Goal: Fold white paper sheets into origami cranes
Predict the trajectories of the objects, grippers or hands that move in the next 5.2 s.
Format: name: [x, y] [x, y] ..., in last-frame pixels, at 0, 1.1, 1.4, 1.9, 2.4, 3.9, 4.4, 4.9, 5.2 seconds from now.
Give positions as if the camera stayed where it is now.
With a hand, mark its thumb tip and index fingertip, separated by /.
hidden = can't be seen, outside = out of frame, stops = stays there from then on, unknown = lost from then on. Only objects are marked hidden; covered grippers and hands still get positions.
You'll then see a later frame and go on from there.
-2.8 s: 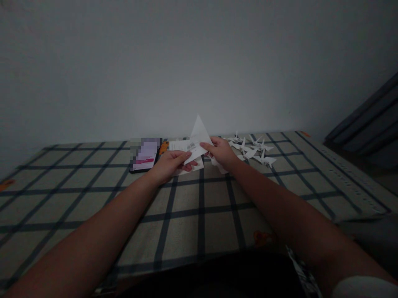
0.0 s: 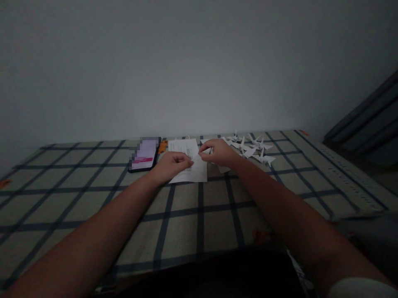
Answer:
white printed paper square: [197, 166] [202, 157] [199, 159] [201, 152] [208, 144] [192, 147] [189, 154] [185, 145] [184, 145]
left hand: [193, 163]/[190, 168] [193, 156]/[193, 159] [192, 156]/[191, 160] [187, 154]/[186, 158] [180, 146]/[182, 150] [187, 146]/[183, 140] [192, 153]/[192, 150] [175, 141]/[180, 138] [176, 142]/[180, 137]
right hand: [202, 156]/[198, 156] [195, 149]/[197, 151] [192, 156]/[196, 156] [197, 147]/[201, 148] [207, 136]/[209, 138] [198, 143]/[202, 148] [193, 153]/[195, 157] [206, 143]/[207, 147] [207, 148]/[198, 137]

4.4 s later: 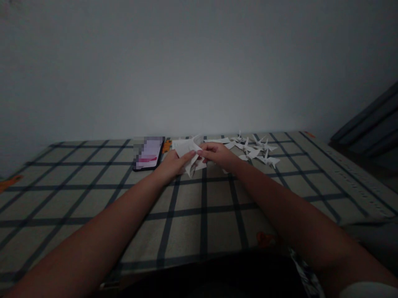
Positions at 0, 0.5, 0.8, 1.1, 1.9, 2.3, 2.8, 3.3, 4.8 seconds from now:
white printed paper square: [193, 154] [189, 145] [189, 145] [189, 146] [193, 143] [192, 143] [187, 152] [189, 152] [194, 157]
left hand: [197, 153]/[196, 150] [180, 141]/[184, 138] [180, 142]/[185, 137] [179, 141]/[185, 137] [190, 147]/[191, 151] [184, 140]/[189, 145] [181, 148]/[193, 141] [183, 151]/[194, 143] [197, 156]/[197, 155]
right hand: [197, 153]/[200, 157] [210, 144]/[211, 147] [211, 148]/[202, 138] [202, 155]/[198, 148] [202, 147]/[207, 151] [200, 151]/[205, 152] [200, 165]/[194, 162] [198, 154]/[200, 153] [202, 150]/[200, 152]

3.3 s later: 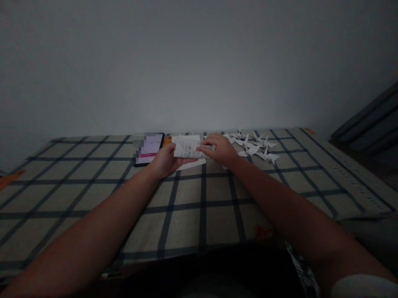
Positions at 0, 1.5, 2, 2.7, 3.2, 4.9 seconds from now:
white printed paper square: [188, 148] [194, 153] [196, 155] [198, 162] [193, 150] [193, 148]
left hand: [182, 147]/[193, 139] [196, 152]/[196, 151] [195, 151]/[194, 152] [199, 159]/[195, 165] [194, 149]/[189, 157] unknown

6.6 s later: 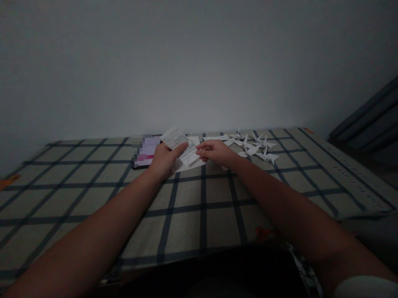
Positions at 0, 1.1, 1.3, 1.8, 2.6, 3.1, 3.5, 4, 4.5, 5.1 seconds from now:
white printed paper square: [182, 147] [195, 152] [196, 157] [192, 149] [192, 153] [193, 155] [194, 158] [194, 153] [196, 153] [198, 157]
left hand: [189, 145]/[187, 141] [186, 149]/[193, 146] [191, 149]/[196, 150] [193, 149]/[188, 146] [190, 145]/[188, 148] [189, 148]/[187, 151] [192, 152]/[191, 154] [186, 147]/[185, 148] [194, 150]/[193, 151] [197, 153]/[196, 156]
right hand: [196, 154]/[194, 152] [201, 147]/[198, 147] [201, 148]/[197, 148] [197, 147]/[199, 151] [199, 148]/[196, 150] [199, 148]/[198, 152] [195, 152]/[195, 152] [202, 145]/[201, 146] [197, 147]/[197, 149] [194, 150]/[196, 152]

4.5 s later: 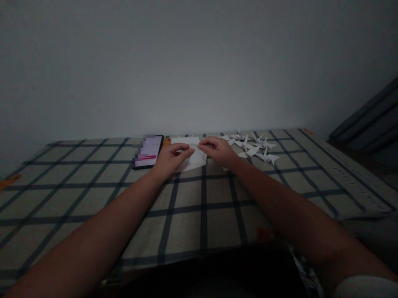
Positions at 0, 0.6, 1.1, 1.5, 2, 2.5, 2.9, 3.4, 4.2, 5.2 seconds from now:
white printed paper square: [197, 154] [198, 157] [200, 152] [208, 145] [198, 152] [194, 154] stops
left hand: [195, 151]/[193, 151] [198, 154]/[197, 157] [196, 152]/[195, 155] [190, 148]/[189, 152] [191, 149]/[190, 156] [195, 151]/[195, 146] [191, 147]/[190, 140] [189, 144]/[192, 140] stops
right hand: [198, 148]/[198, 149] [195, 151]/[197, 152] [200, 142]/[201, 144] [209, 133]/[211, 135] [199, 143]/[198, 141] [198, 147]/[198, 145] [196, 159]/[191, 148] [198, 149]/[193, 148] [198, 153]/[192, 152] [199, 154]/[193, 152]

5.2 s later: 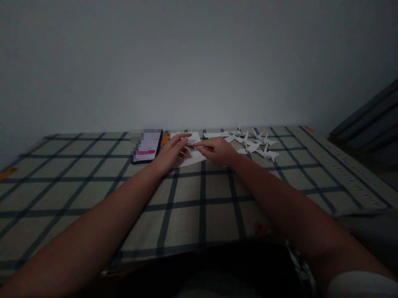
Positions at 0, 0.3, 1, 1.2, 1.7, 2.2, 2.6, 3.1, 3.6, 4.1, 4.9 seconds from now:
white printed paper square: [193, 147] [195, 146] [194, 146] [193, 146] [193, 146] [194, 144] [191, 142] [191, 147] [190, 141] [189, 137] [195, 134]
left hand: [189, 139]/[192, 137] [190, 140]/[192, 135] [197, 148]/[194, 137] [196, 147]/[194, 136] [197, 152]/[194, 136] [191, 149]/[190, 132] [192, 143]/[193, 141] [189, 139]/[185, 132] [191, 142]/[192, 139] [183, 136]/[177, 124] [191, 144]/[189, 140]
right hand: [198, 150]/[192, 148] [198, 148]/[197, 152] [197, 146]/[199, 151] [198, 146]/[200, 153] [196, 152]/[194, 154] [201, 141]/[200, 145] [204, 135]/[207, 137] [197, 144]/[205, 144] [195, 145]/[206, 147] [207, 142]/[198, 137] [204, 131]/[204, 138]

